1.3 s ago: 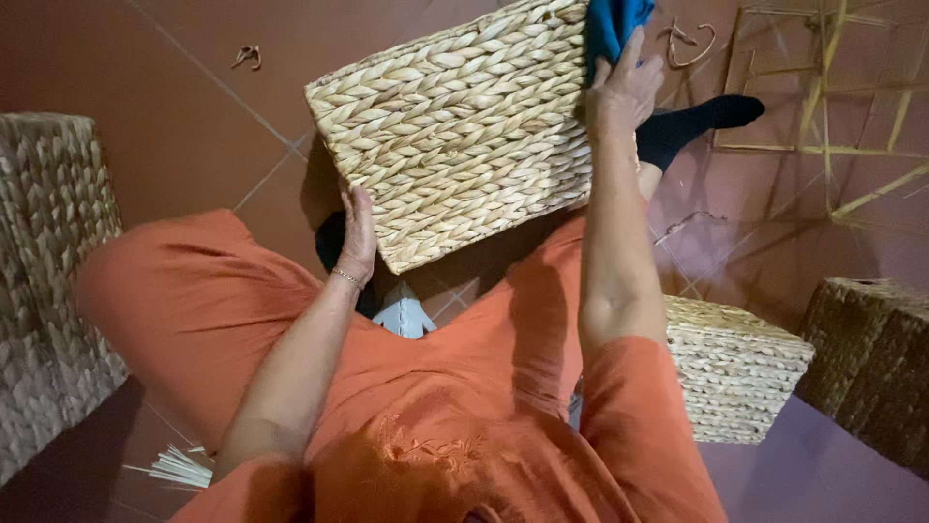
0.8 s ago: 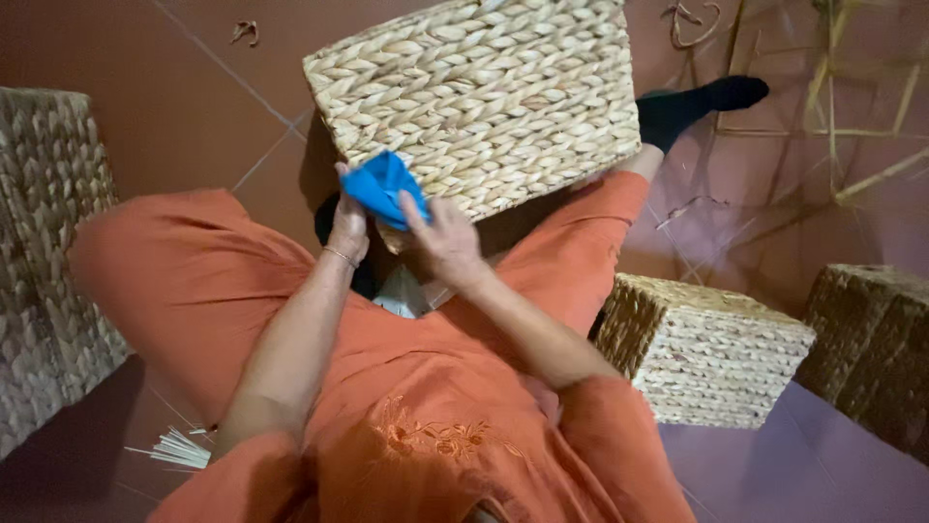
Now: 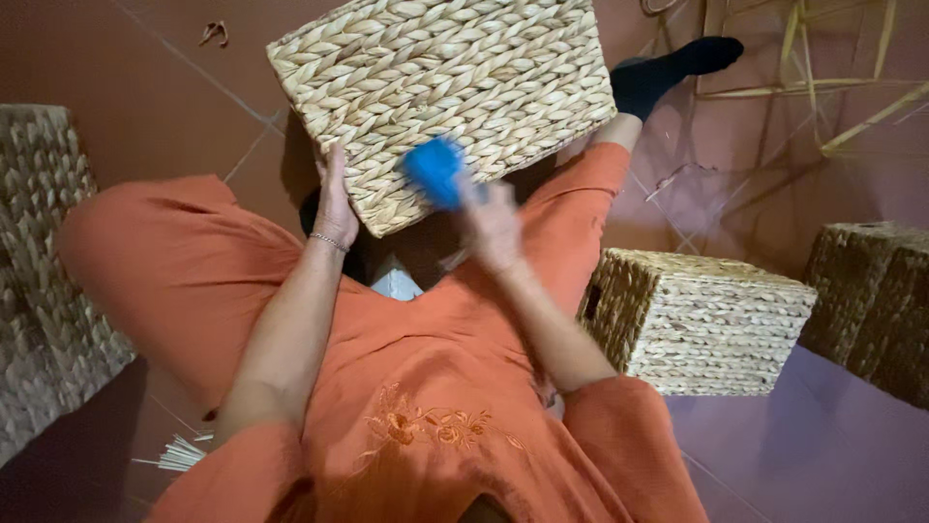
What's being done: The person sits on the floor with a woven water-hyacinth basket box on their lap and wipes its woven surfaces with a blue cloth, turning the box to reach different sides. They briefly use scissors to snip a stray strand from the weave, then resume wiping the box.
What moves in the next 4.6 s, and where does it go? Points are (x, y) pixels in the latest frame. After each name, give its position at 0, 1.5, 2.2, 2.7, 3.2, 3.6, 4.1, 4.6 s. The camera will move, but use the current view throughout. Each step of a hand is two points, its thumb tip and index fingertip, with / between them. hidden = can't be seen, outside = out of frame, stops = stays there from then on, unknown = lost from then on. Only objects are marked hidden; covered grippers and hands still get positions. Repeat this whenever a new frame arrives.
large woven basket box: (443, 94) outside outside outside outside outside outside outside
blue cloth: (436, 171) outside outside outside outside outside (467, 47) (688, 410)
left hand: (332, 143)/(339, 129) outside outside outside outside outside outside (76, 298)/(55, 287)
right hand: (469, 213)/(459, 174) outside unknown

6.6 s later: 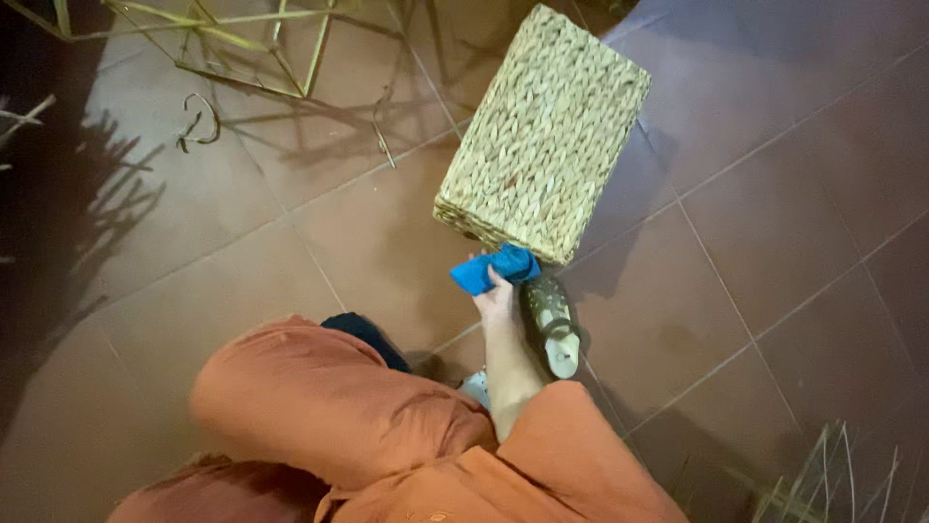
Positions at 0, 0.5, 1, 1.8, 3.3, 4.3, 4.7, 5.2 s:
small woven basket box: (543, 134) (538, 137) (590, 100) (192, 167) outside outside outside outside
blue cloth: (495, 269) (495, 250) (591, 170) (288, 117) outside outside outside (57, 429)
right hand: (489, 253)/(489, 235) (492, 225)/(488, 214) (578, 152)/(572, 155) (285, 135)/(273, 147) (31, 220)/outside (26, 270)/outside (29, 251)/outside (130, 378)/(41, 400)

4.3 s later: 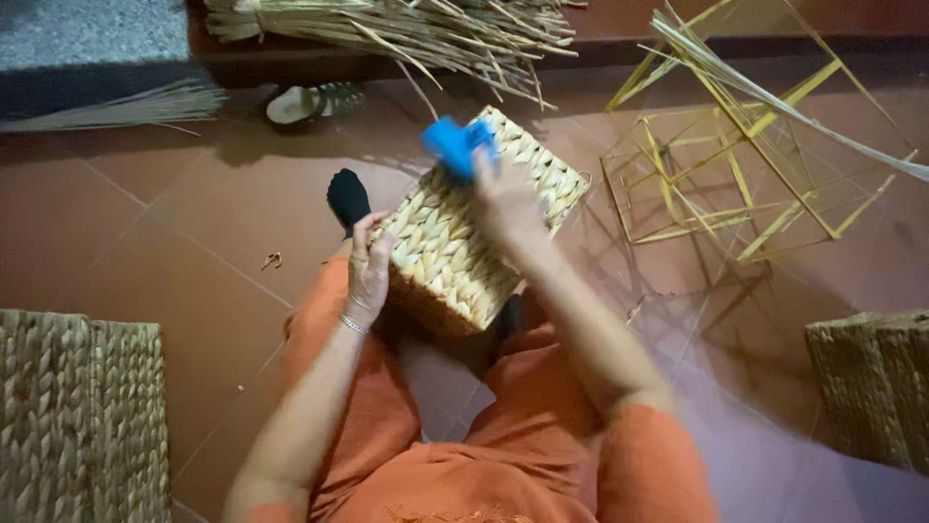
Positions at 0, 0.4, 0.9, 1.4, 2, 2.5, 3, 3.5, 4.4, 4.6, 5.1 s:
small woven basket box: (476, 221) (480, 224) (479, 211) (474, 235) (484, 238) (483, 216) (475, 222) (482, 240) (475, 235) (481, 215) (476, 235)
blue cloth: (462, 147) (462, 157) (409, 263) (488, 126) (513, 111) (423, 235) (457, 174) (515, 118) (490, 148) (408, 277) (547, 142)
left hand: (387, 235)/(388, 219) (390, 244)/(395, 224) (373, 247)/(385, 218) (386, 241)/(392, 222) (399, 256)/(404, 233) (385, 245)/(395, 220) (384, 240)/(393, 221) (396, 259)/(405, 235) (382, 253)/(394, 233) (370, 250)/(394, 223) (376, 261)/(390, 239)
right hand: (486, 187)/(483, 150) (504, 188)/(494, 145) (454, 286)/(435, 250) (499, 169)/(503, 125) (518, 147)/(532, 106) (471, 262)/(453, 224) (491, 217)/(481, 179) (521, 154)/(534, 115) (509, 198)/(507, 153) (455, 300)/(438, 262) (551, 160)/(566, 139)

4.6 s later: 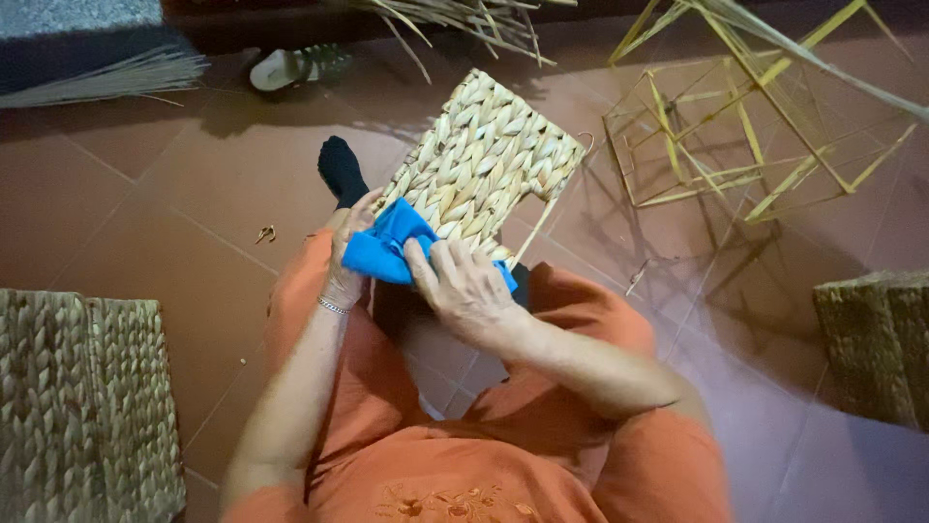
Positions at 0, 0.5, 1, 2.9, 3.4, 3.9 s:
small woven basket box: (472, 177) (466, 198) (459, 220) hidden hidden (371, 241)
blue cloth: (395, 244) (543, 99) (549, 149) hidden hidden (555, 182)
black-handled scissors: hidden hidden hidden (466, 502) (511, 494) (535, 474)
right hand: (445, 267)/(424, 227) (546, 115)/(562, 91) (551, 163)/(561, 134) (470, 514)/(480, 522) (510, 508)/(526, 507) (517, 478)/(544, 481)

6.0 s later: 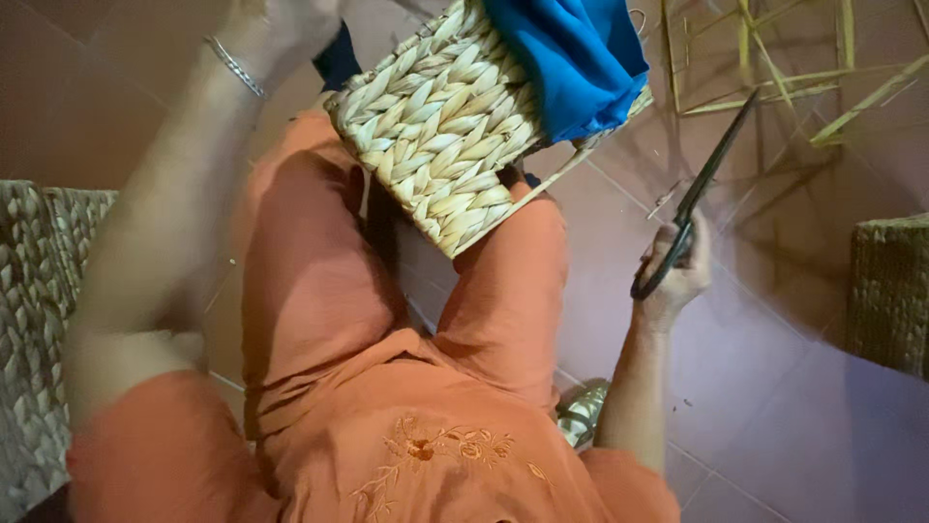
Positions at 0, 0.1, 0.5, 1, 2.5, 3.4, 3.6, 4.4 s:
small woven basket box: (472, 123) (472, 123) (474, 123) (487, 106) (500, 101) (495, 90) (496, 101) (488, 103)
blue cloth: (573, 61) (573, 61) (573, 61) (573, 61) (436, 85) (378, 161) (495, 13) outside
black-handled scissors: (687, 206) (652, 240) (565, 316) hidden hidden hidden hidden hidden
right hand: (658, 231)/(682, 214) (634, 251)/(657, 244) (558, 321)/(566, 318) (658, 189)/(668, 180) (479, 110)/(481, 82) (439, 205)/(420, 150) (546, 73)/(542, 33) (608, 15)/outside

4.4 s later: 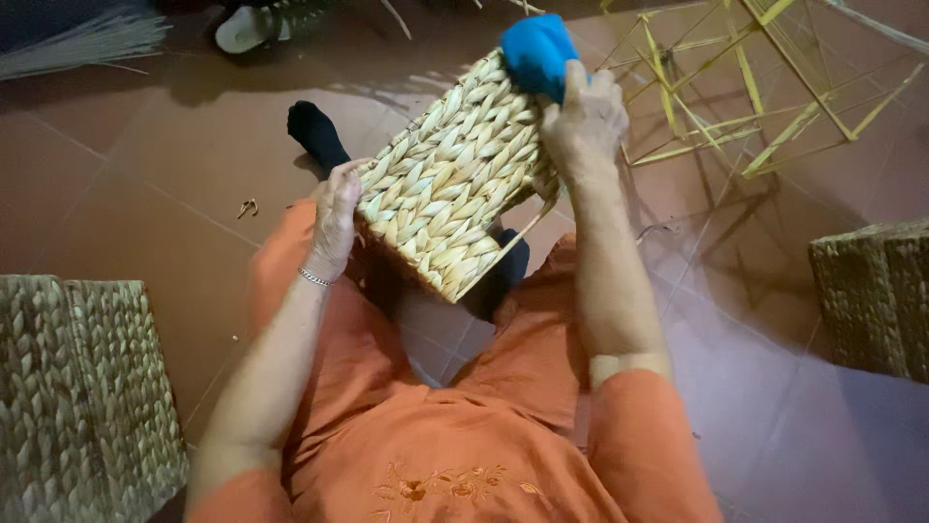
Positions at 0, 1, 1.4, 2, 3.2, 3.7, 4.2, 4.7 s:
blue cloth: (540, 57) (512, 102) (472, 110) (462, 112) (452, 132) (426, 121) (486, 90) (414, 134)
left hand: (350, 171)/(370, 165) (431, 177)/(424, 145) (462, 132)/(464, 111) (427, 96)/(434, 65) (439, 121)/(449, 102) (399, 110)/(438, 92) (403, 143)/(401, 110) (342, 166)/(351, 152)
right hand: (549, 102)/(563, 70) (534, 102)/(521, 92) (509, 113)/(491, 95) (495, 117)/(478, 101) (489, 124)/(456, 118) (457, 144)/(453, 142) (491, 130)/(498, 93) (458, 170)/(445, 140)

